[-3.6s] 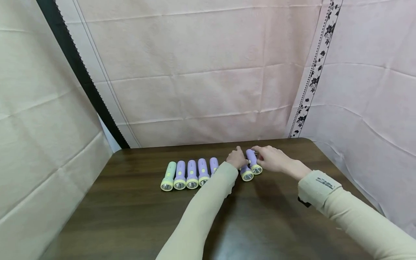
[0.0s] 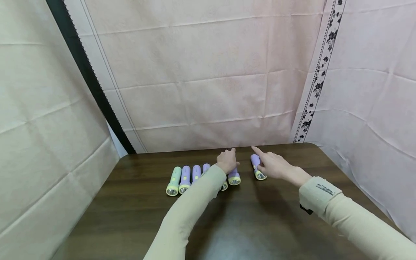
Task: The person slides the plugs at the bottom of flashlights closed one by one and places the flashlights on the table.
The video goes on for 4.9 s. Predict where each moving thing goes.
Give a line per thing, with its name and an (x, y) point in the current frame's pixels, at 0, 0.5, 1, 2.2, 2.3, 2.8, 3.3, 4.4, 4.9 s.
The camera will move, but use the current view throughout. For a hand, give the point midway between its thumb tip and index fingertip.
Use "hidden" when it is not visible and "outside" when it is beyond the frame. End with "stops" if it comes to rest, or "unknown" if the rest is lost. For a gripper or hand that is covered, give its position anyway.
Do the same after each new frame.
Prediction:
purple flashlight with yellow rim: (233, 174) (240, 173) (239, 176) (253, 180) stops
purple flashlight with yellow rim: (258, 167) (258, 167) (258, 167) (262, 169) (262, 170) (259, 164) (258, 157) (254, 161) (254, 161)
left hand: (235, 158) (237, 165) (235, 166) (259, 157) (258, 158) (255, 156) (257, 152) (254, 158) (255, 158)
right hand: (254, 156) (256, 157) (258, 158) (272, 158) (273, 159) (275, 159) (273, 152) (264, 158) (263, 158)

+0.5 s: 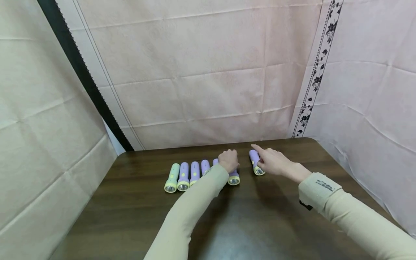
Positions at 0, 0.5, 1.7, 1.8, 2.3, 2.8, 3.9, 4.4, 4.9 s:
purple flashlight with yellow rim: (233, 174) (232, 178) (247, 181) stops
purple flashlight with yellow rim: (256, 162) (256, 162) (260, 166) (260, 166) (257, 161) (256, 153) (252, 158) stops
left hand: (235, 161) (233, 163) (257, 153) (256, 154) (253, 153) (255, 149) (252, 155) stops
right hand: (254, 153) (256, 154) (270, 155) (271, 155) (273, 155) (271, 149) (262, 154) stops

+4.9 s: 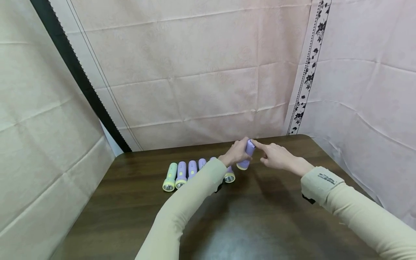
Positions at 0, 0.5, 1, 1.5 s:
purple flashlight with yellow rim: (246, 155) (239, 159) (240, 168) (240, 171)
left hand: (250, 151) (244, 148) (242, 155) (242, 162)

